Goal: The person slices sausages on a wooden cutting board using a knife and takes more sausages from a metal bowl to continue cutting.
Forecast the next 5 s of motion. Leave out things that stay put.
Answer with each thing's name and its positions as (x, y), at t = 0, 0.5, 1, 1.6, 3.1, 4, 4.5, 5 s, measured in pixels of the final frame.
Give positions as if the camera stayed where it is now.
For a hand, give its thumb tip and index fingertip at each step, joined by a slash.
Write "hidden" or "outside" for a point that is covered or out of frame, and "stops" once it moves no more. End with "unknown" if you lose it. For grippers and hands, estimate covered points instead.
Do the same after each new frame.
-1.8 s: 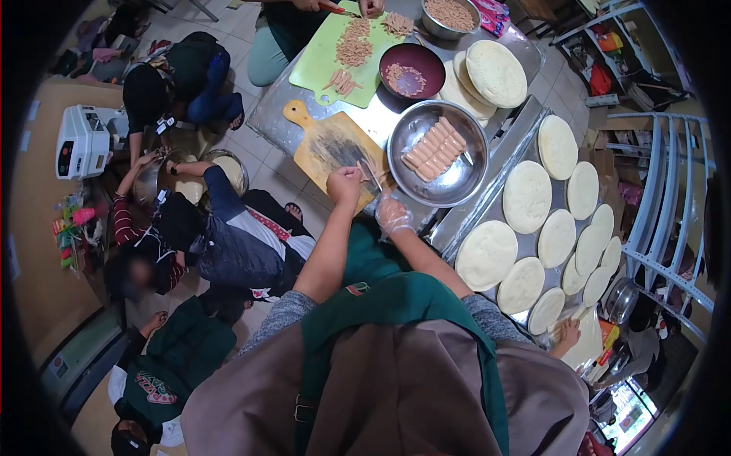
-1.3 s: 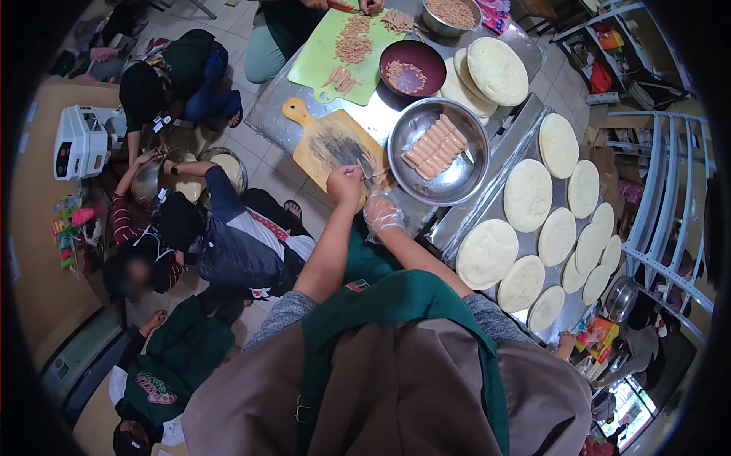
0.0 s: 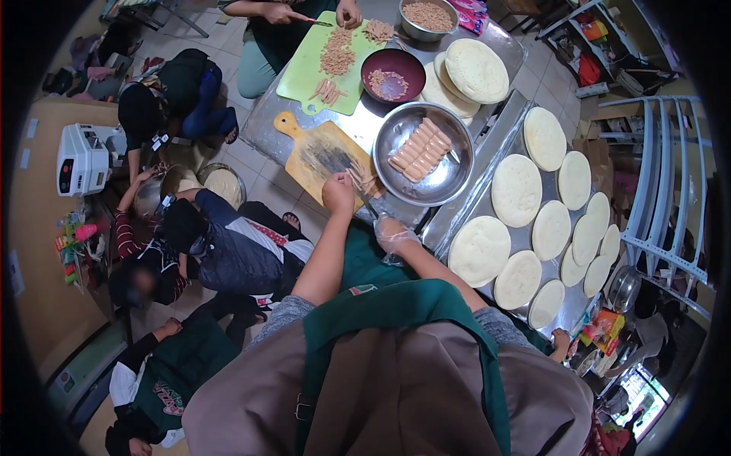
kitchen knife: (364, 198) (381, 204) (378, 198) (370, 190) (414, 179) (371, 186) (359, 185) (364, 190)
sausage sliced into strips: (356, 177) (361, 174) (361, 173) (356, 170) (323, 90) hidden hidden hidden
sausage sliced into strips: (370, 184) (370, 184) hidden hidden hidden (353, 180) stops
left hand: (352, 175)/(345, 178) (363, 168)/(353, 163) (371, 182)/(359, 166) (361, 176)/(356, 166) (379, 195)/(378, 193) (347, 178)/(348, 182) stops
right hand: (381, 225)/(383, 223) (386, 222)/(388, 225) (383, 212)/(387, 214) (375, 204)/(378, 213) (406, 196)/(409, 203) (382, 214)/(387, 204) (374, 205)/(378, 201) (383, 216)/(386, 211)

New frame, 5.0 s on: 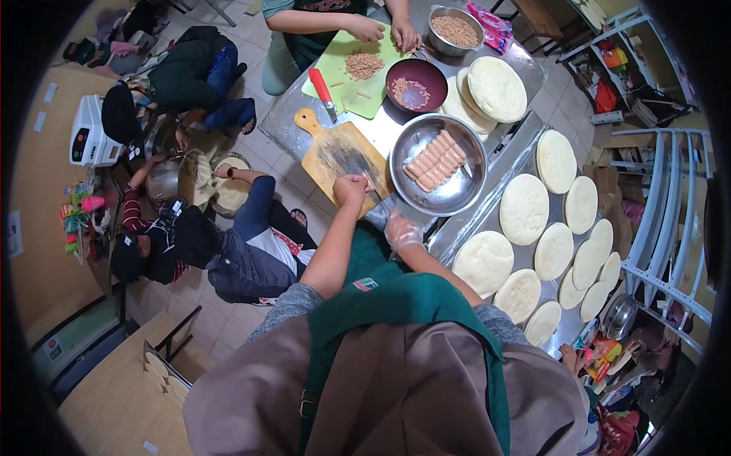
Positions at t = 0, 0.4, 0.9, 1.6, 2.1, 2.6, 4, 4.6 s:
kitchen knife: (377, 194) (373, 189) (378, 199) (390, 209) (407, 211) (420, 204) (484, 234) (488, 241)
sausage sliced into strips: (367, 186) (367, 186) (368, 186) (369, 176) (372, 174) (353, 111) (368, 102) (368, 102)
left hand: (364, 179)/(363, 182) (365, 179)/(365, 181) (364, 178)/(364, 180) (370, 179)/(362, 181) (373, 180)/(366, 175) (367, 111)/(357, 115) (449, 172)/(427, 155) (446, 170)/(422, 152)
right hand: (393, 221)/(396, 217) (381, 205)/(384, 203) (394, 222)/(396, 216) (403, 231)/(406, 228) (413, 230)/(416, 234) (424, 225)/(424, 232) (476, 254)/(472, 257) (479, 261)/(477, 262)

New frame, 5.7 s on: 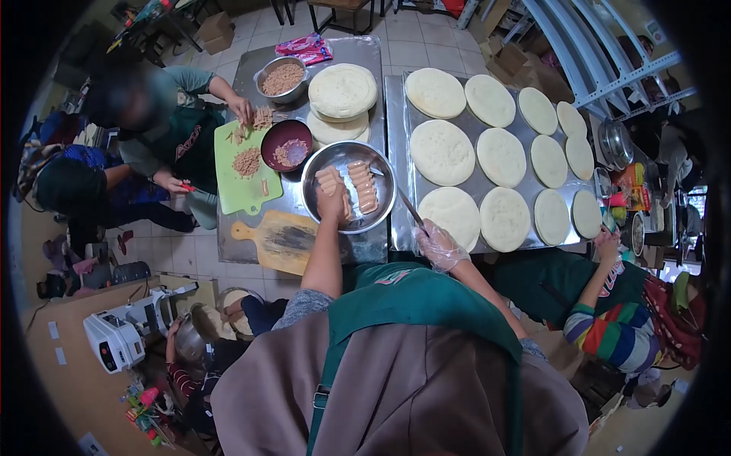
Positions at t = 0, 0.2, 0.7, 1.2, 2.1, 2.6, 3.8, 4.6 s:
bunch of whole sausages: (338, 196) (346, 196) (349, 194) (341, 182) (345, 193) (348, 195) (352, 207) (354, 216)
left hand: (344, 184)/(328, 185) (343, 183)/(323, 177) (352, 184)/(332, 172) (347, 186)/(331, 176) (354, 202)/(336, 190) (356, 202)/(338, 190) (356, 196)/(341, 188) (345, 194)/(333, 191)

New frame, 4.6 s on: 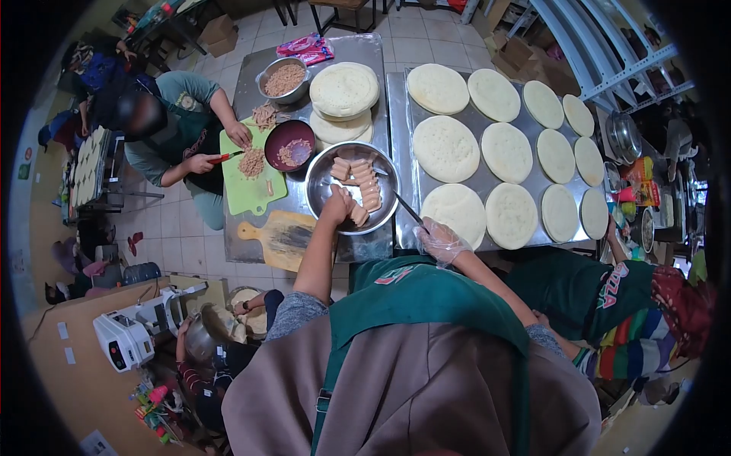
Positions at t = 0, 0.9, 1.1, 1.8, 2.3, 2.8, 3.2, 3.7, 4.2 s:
kitchen knife: (410, 211) (413, 207) (413, 207) (419, 209) (419, 208) (382, 196) (357, 203) (370, 204) (361, 204)
bunch of whole sausages: (359, 214) (352, 199) (350, 192) (347, 191) (350, 194) (352, 206) (343, 193) (336, 178) (337, 190)
left hand: (349, 193)/(338, 190) (362, 208)/(349, 197) (363, 207)/(354, 194) (360, 202)/(340, 194) (358, 195)/(346, 191) (341, 192)/(355, 192) (321, 188)/(336, 181) (348, 172)/(334, 170) (316, 174)/(336, 174)
right hand: (419, 229)/(426, 229) (423, 228)/(430, 228) (424, 228)/(429, 227) (430, 230)/(436, 230) (430, 230)/(436, 231) (391, 214)/(397, 218) (376, 219)/(381, 217) (383, 215)/(385, 210) (383, 221)/(387, 217)

